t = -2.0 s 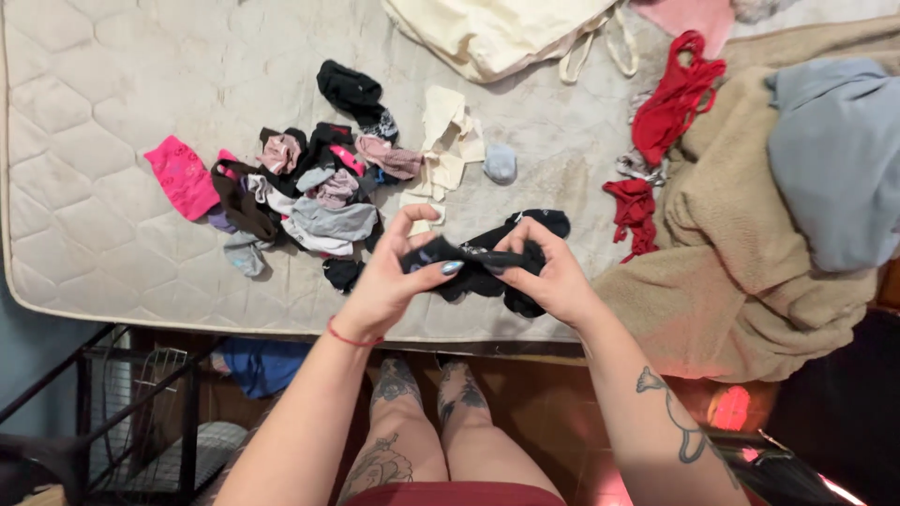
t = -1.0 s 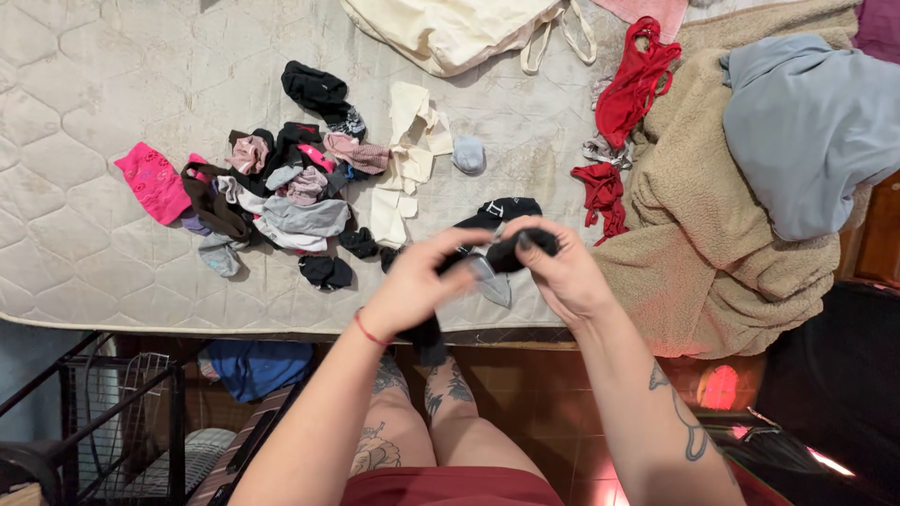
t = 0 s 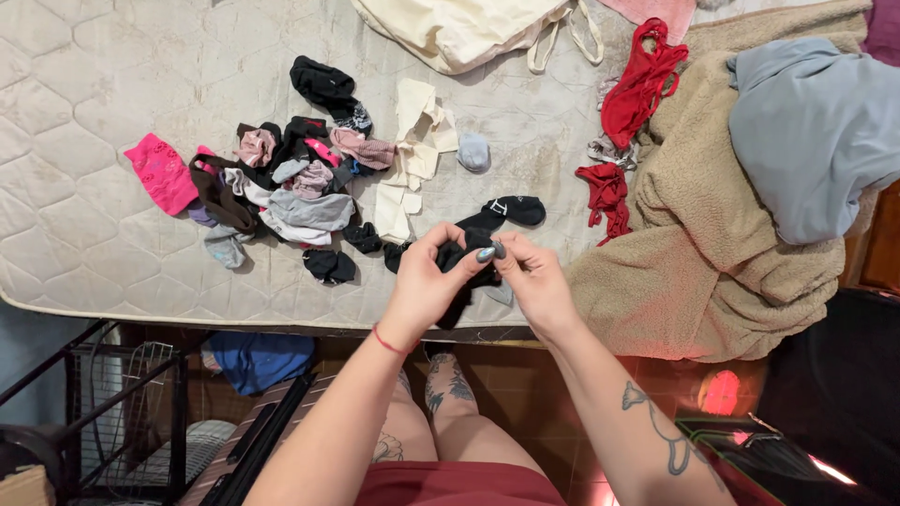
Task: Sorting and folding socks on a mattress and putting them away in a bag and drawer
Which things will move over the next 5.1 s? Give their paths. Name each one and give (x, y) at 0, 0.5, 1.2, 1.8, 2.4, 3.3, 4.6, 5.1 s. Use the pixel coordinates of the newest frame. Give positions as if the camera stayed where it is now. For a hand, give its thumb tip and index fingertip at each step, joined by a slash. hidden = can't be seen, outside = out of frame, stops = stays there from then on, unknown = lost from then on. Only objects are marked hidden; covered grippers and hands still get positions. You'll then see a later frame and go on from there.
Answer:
black ankle sock with TOP lettering: (475, 256) (479, 236) (484, 277) (508, 346) (560, 297) (637, 311) (479, 399) (477, 321)
black ankle sock with TOP lettering: (453, 304) (455, 293) (456, 345) (379, 365) (291, 387) (387, 465) outside hidden
left hand: (486, 261)/(464, 248) (460, 245)/(443, 244) (475, 276)/(461, 299) (469, 254)/(474, 273) (294, 354)/(320, 342) (331, 444)/(382, 394) outside (394, 366)/(407, 323)
right hand: (499, 247)/(487, 260) (534, 220)/(512, 217) (502, 239)/(492, 222) (550, 265)/(498, 276) (617, 302)/(584, 282) outside outside/(441, 430) outside/(475, 416)

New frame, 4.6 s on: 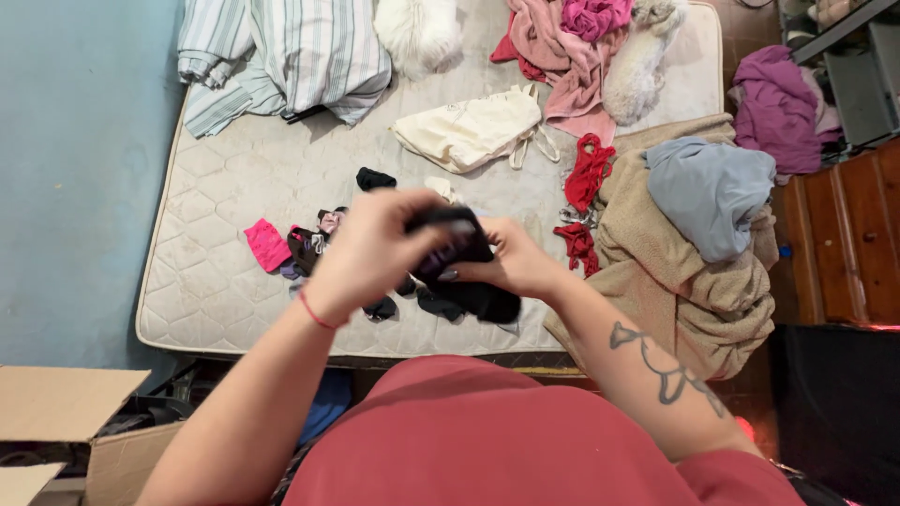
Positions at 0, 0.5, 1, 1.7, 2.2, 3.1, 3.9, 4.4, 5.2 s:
black ankle sock with TOP lettering: (471, 274) (467, 237) (484, 214) (466, 244) (479, 264) (528, 213) stops
light grey ankle sock: (356, 261) (356, 261) (356, 261) (356, 261) (356, 261) (356, 261) (378, 235) (414, 235) (434, 250)
left hand: (448, 231)/(450, 214) (426, 204)/(432, 187) (461, 235)/(454, 226) (437, 236)/(459, 234) (450, 243)/(468, 241) (337, 299)/(335, 302) (371, 256)/(369, 251) (386, 255)/(391, 240) (429, 270)/(432, 271)
right hand: (457, 278)/(447, 233) (473, 230)/(461, 216) (488, 231)/(497, 177) (495, 217)/(495, 199) (504, 259)/(480, 251) (460, 288)/(466, 269) (400, 246)/(388, 248) (430, 233)/(430, 234) (451, 273)/(450, 270)

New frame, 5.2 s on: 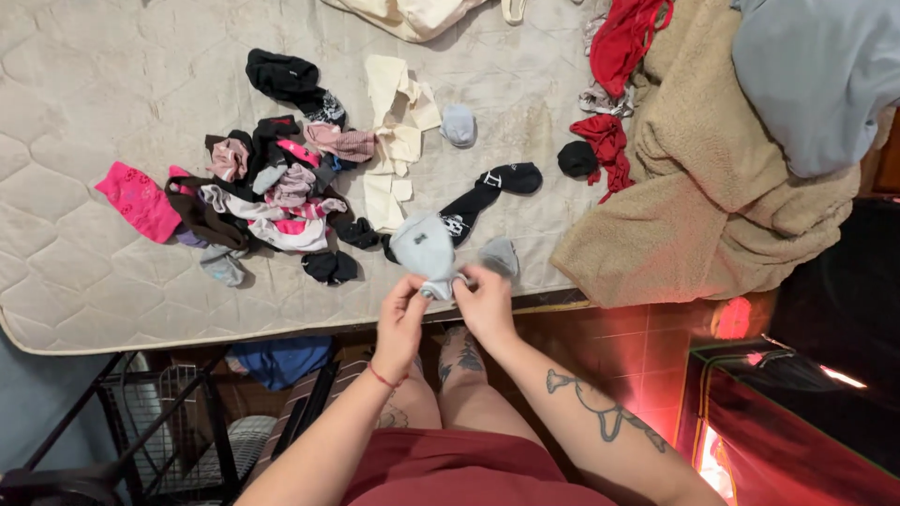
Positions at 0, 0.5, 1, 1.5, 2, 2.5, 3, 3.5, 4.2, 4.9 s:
light grey ankle sock: (426, 253) (469, 280) (468, 323) (506, 383) (548, 317) (569, 197) (453, 273) (404, 298) outside outside
light grey ankle sock: (499, 257) (499, 257) (499, 257) (499, 257) (499, 257) (499, 257) (499, 257) (489, 260) outside outside
left hand: (423, 289)/(428, 290) (456, 294)/(435, 295) (448, 324)/(473, 312) (494, 338)/(532, 348) (475, 286)/(555, 299) (420, 286)/(424, 260) (458, 293)/(464, 286) (398, 323)/(407, 311) unknown
right hand: (456, 279)/(453, 271) (491, 276)/(481, 270) (475, 262)/(471, 271) (425, 285)/(437, 305) (481, 274)/(452, 301) (597, 187)/(578, 186) (507, 231)/(500, 231) (491, 277)/(491, 269) unknown

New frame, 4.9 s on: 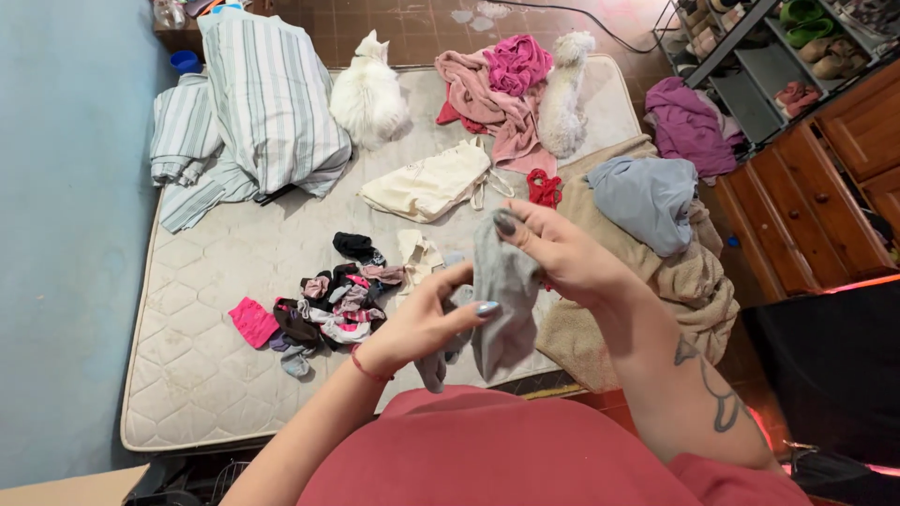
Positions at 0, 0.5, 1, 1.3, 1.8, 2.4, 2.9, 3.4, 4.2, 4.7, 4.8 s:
light grey ankle sock: (442, 337) (435, 343) (428, 348) (424, 351) (471, 295) (439, 261) (458, 279) (480, 298) (517, 273) (549, 217) (546, 214)
light grey ankle sock: (502, 292) (490, 288) (475, 282) (463, 278) (511, 281) (465, 313) (491, 266) hidden hidden hidden hidden
left hand: (488, 303)/(493, 283) (338, 448)/(361, 457) (384, 469)/(415, 484) (437, 296)/(460, 295) (494, 306)/(486, 287) (442, 254)/(456, 264) (474, 314)/(480, 307) (461, 300)/(468, 274) (458, 242)/(482, 243) (529, 279)/(517, 257) (536, 275)/(518, 266)
right hand: (509, 226)/(488, 232) (720, 393)/(690, 373) unknown

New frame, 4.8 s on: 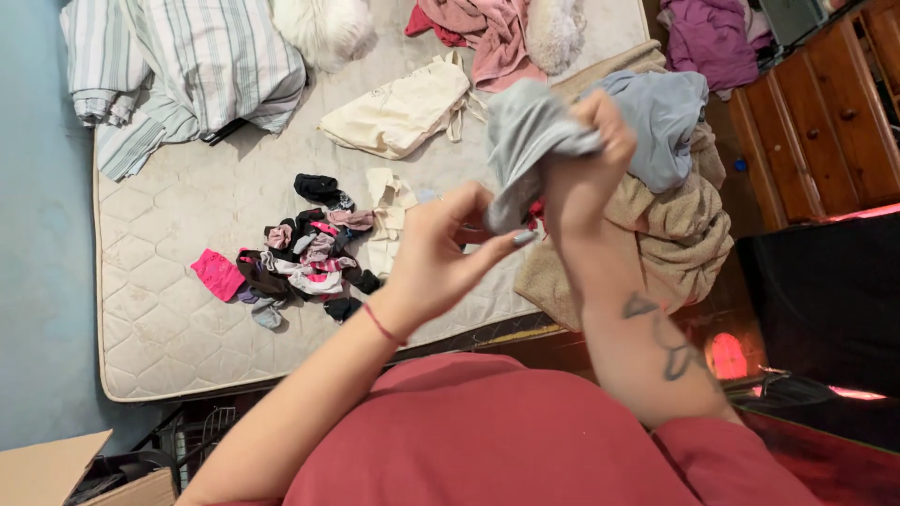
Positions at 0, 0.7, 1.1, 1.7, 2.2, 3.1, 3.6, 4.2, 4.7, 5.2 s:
light grey ankle sock: (532, 141) (507, 207) (495, 246) stops
long black sock with white print: (445, 245) (445, 245) (445, 245) (445, 241) (428, 220) (469, 301) (469, 292) (451, 293) (458, 276) (459, 232)
long black sock with white print: (319, 190) (319, 190) (319, 190) (315, 188) (330, 153) (412, 261) (441, 254) (419, 240) (420, 243) (426, 205)
left hand: (512, 231)/(491, 219) (426, 364)/(415, 364) (340, 297)/(338, 300) (328, 189)/(324, 188) (318, 168)/(311, 153) (393, 223)/(415, 207) unknown
right hand: (543, 117)/(562, 134) (522, 210)/(523, 199) (463, 273)/(469, 270) (446, 262)/(449, 255) (434, 226)/(431, 209) (445, 318)/(436, 249) (469, 219)/(454, 232) (457, 248)/(486, 238) (468, 220)/(463, 187) (454, 189)/(445, 185)

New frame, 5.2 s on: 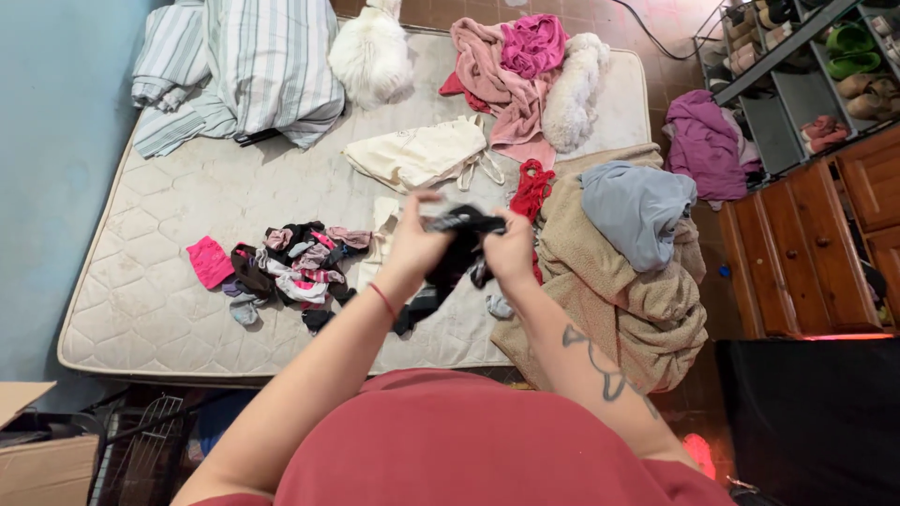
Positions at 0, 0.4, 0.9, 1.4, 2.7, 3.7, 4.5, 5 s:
long black sock with white print: (481, 271) (462, 280) (437, 278) (444, 286) (408, 323) hidden (551, 231) (460, 120)
long black sock with white print: (456, 242) (440, 226) (440, 224) (425, 230) (465, 205) (510, 191) (393, 211) (456, 257)
left hand: (447, 234)/(434, 198) (420, 220)/(426, 204) (411, 221)/(402, 210) (411, 216)/(416, 197) (456, 260)/(472, 248) (288, 284)/(283, 265) (376, 193)/(385, 214) (407, 211)/(443, 213)
right hand: (482, 232)/(475, 227) (470, 239)/(471, 228) (465, 228)/(462, 211) (435, 250)/(448, 237) (505, 169)/(444, 182) (504, 159)/(505, 149) (546, 229)/(551, 215) (528, 232)/(507, 208)

